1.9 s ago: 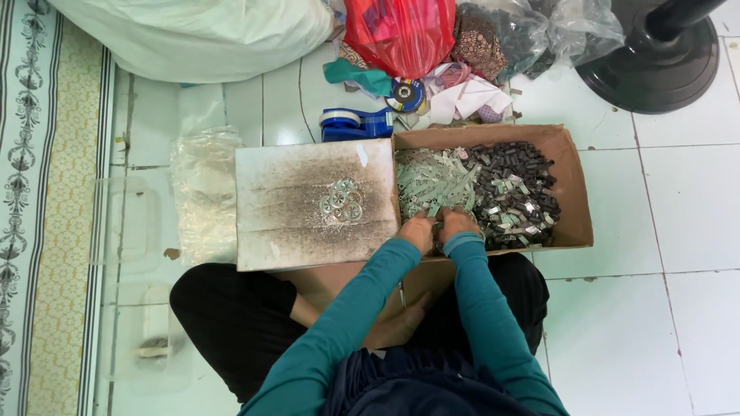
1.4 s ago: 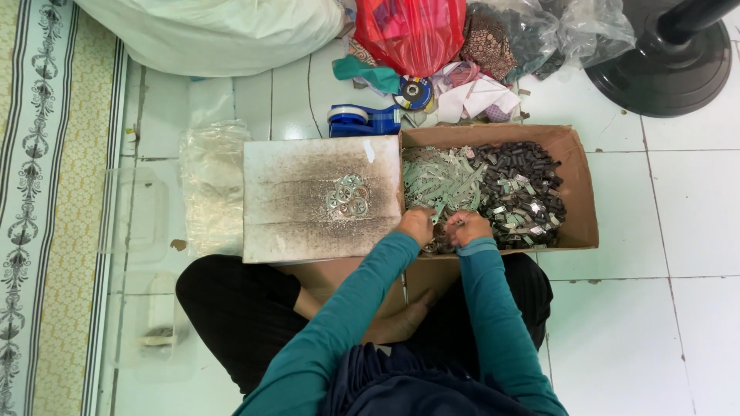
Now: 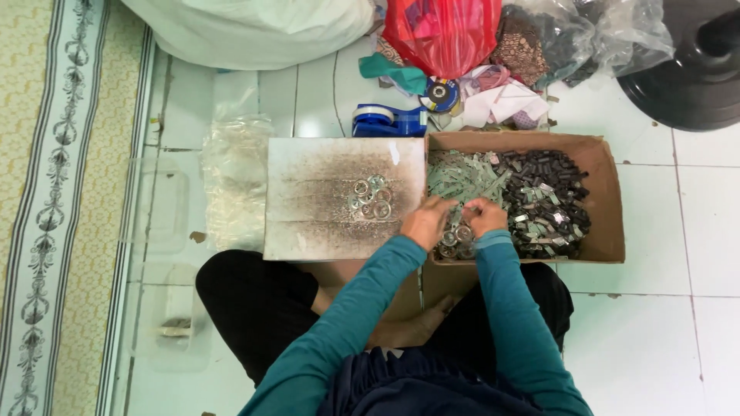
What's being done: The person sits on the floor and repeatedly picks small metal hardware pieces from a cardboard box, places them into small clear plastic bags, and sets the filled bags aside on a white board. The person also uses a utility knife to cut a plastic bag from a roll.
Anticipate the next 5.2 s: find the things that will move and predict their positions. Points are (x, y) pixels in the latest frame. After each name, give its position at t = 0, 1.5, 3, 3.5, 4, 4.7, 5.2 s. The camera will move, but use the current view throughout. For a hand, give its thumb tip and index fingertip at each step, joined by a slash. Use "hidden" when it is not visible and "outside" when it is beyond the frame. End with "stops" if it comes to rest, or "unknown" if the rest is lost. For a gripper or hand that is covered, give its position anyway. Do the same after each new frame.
round silver metal buckle: (458, 211) (392, 203) hidden hidden hidden hidden hidden
round silver metal buckle: hidden hidden (448, 207) (368, 206) hidden hidden hidden
round silver metal buckle: hidden hidden hidden hidden (462, 232) (448, 209) (375, 212)
left hand: (444, 212)/(459, 201) (386, 212)/(386, 204) (448, 218)/(448, 194) (356, 218)/(355, 194) (454, 239)/(458, 234) (442, 215)/(446, 197) (358, 217)/(367, 201)
right hand: (463, 210)/(466, 206) (401, 201)/(401, 193) (450, 208)/(454, 204) (378, 202)/(377, 193) (464, 229)/(461, 223) (450, 212)/(453, 207) (389, 208)/(387, 200)

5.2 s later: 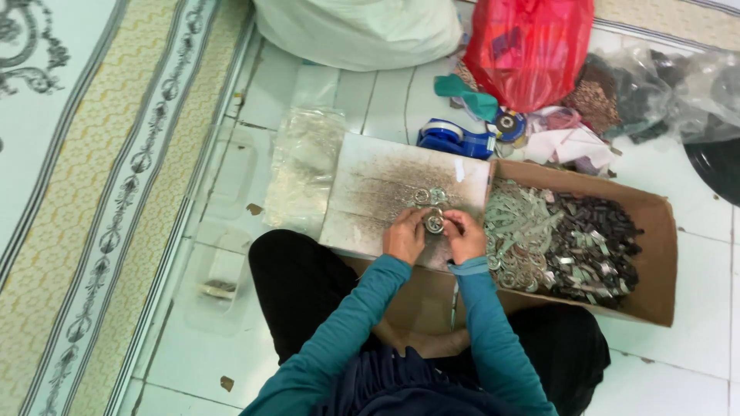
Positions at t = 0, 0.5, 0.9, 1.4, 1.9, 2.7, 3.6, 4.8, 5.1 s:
small clear plastic bag: hidden hidden hidden (299, 184) (294, 193) (371, 184) (369, 199) (368, 208) (384, 212)
left hand: (419, 223)/(430, 210) (296, 205)/(304, 191) (284, 189)/(280, 176) (283, 184)/(279, 173) (282, 168)/(282, 166) (311, 186)/(291, 160) (385, 224)/(372, 208) (339, 193)/(366, 179) (375, 203)/(394, 182)
right hand: (446, 221)/(446, 213) (349, 194)/(344, 189) (308, 203)/(307, 202) (304, 203)/(300, 198) (323, 212)/(346, 181) (391, 179)/(393, 184) (391, 185)/(403, 164) (441, 209)/(452, 203) (431, 227)/(448, 222)

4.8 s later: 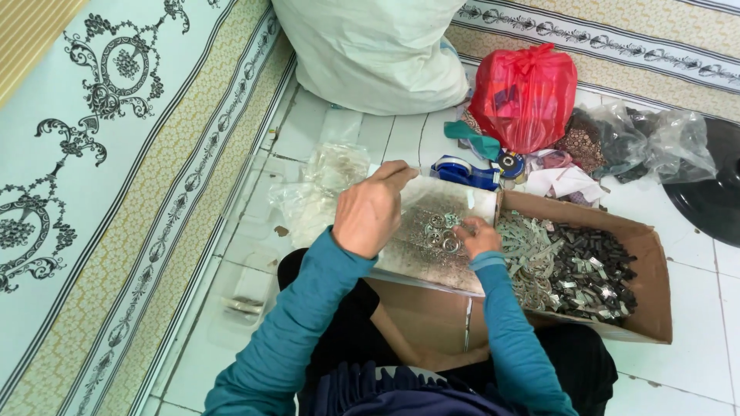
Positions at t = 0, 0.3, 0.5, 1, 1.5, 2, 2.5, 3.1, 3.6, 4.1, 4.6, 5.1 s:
small clear plastic bag: (414, 202) (417, 215) (425, 234) (436, 227) (440, 214) (429, 239) (438, 200) (426, 241) (443, 222) (446, 210) (441, 220) (442, 202)
left hand: (392, 189)/(413, 179) (411, 207)/(426, 191) (422, 223)/(437, 210) (430, 225)/(440, 209) (425, 216)/(442, 194) (428, 231)/(437, 216) (415, 209)/(436, 179) (430, 242)/(439, 222) (435, 222)/(445, 199) (430, 215)/(442, 190) (441, 229)/(449, 205) (423, 206)/(436, 177)
right hand: (455, 227)/(465, 222) (446, 245)/(461, 240) (467, 237)/(469, 234) (465, 208)/(464, 201) (443, 223)/(454, 215) (454, 218)/(457, 213) (433, 244)/(439, 229) (450, 236)/(451, 229) (483, 208)/(486, 200) (456, 243)/(464, 236) (484, 210)/(481, 198) (464, 246)/(468, 240)

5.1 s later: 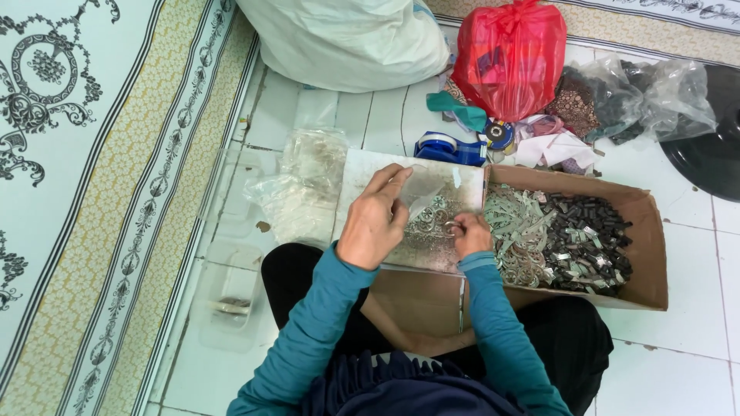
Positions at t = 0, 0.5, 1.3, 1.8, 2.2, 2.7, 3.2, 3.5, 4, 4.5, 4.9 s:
small clear plastic bag: (416, 196) (426, 211) (423, 219) (414, 196) (416, 204) (431, 209) (398, 190) (418, 211) (404, 200) (422, 216) (427, 212)
round silver metal buckle: hidden hidden (469, 198) (447, 203) hidden hidden hidden hidden hidden hidden hidden
left hand: (396, 202)/(408, 169) (419, 215)/(428, 188) (419, 229)/(427, 205) (389, 204)/(405, 172) (400, 211)/(412, 182) (419, 214)/(428, 187) (373, 198)/(388, 166) (412, 221)/(420, 196) (379, 209)/(392, 176) (422, 224)/(432, 198) (423, 216)/(434, 188)
right hand: (453, 229)/(457, 222) (462, 191)/(463, 181) (476, 202)/(480, 196) (442, 203)/(445, 195) (435, 216)/(438, 210) (457, 192)/(461, 182) (426, 227)/(435, 215) (460, 208)/(464, 202) (443, 212)/(439, 196) (455, 220)/(457, 212) (472, 190)/(476, 179)

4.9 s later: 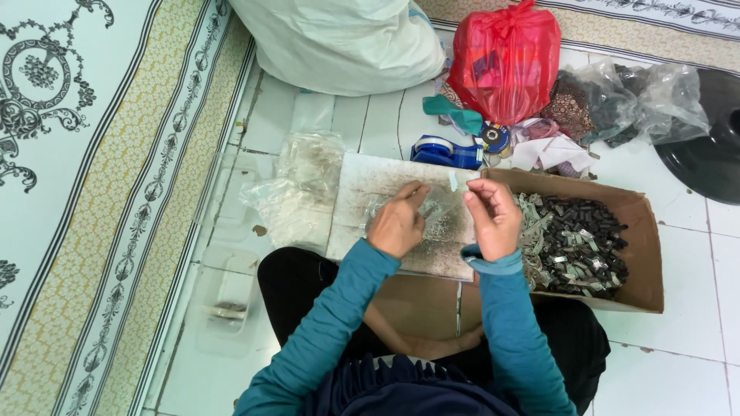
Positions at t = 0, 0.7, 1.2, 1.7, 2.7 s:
small clear plastic bag: (421, 214) (424, 209) (435, 190) (400, 196) (401, 198)
left hand: (417, 218)/(428, 190) (409, 216)/(417, 186) (418, 200)/(425, 171) (383, 194)/(393, 163) (392, 198)/(398, 170)
right hand: (466, 192)/(469, 181) (447, 212)/(453, 205) (465, 177)/(470, 167) (424, 213)/(429, 197) (415, 218)/(418, 205)

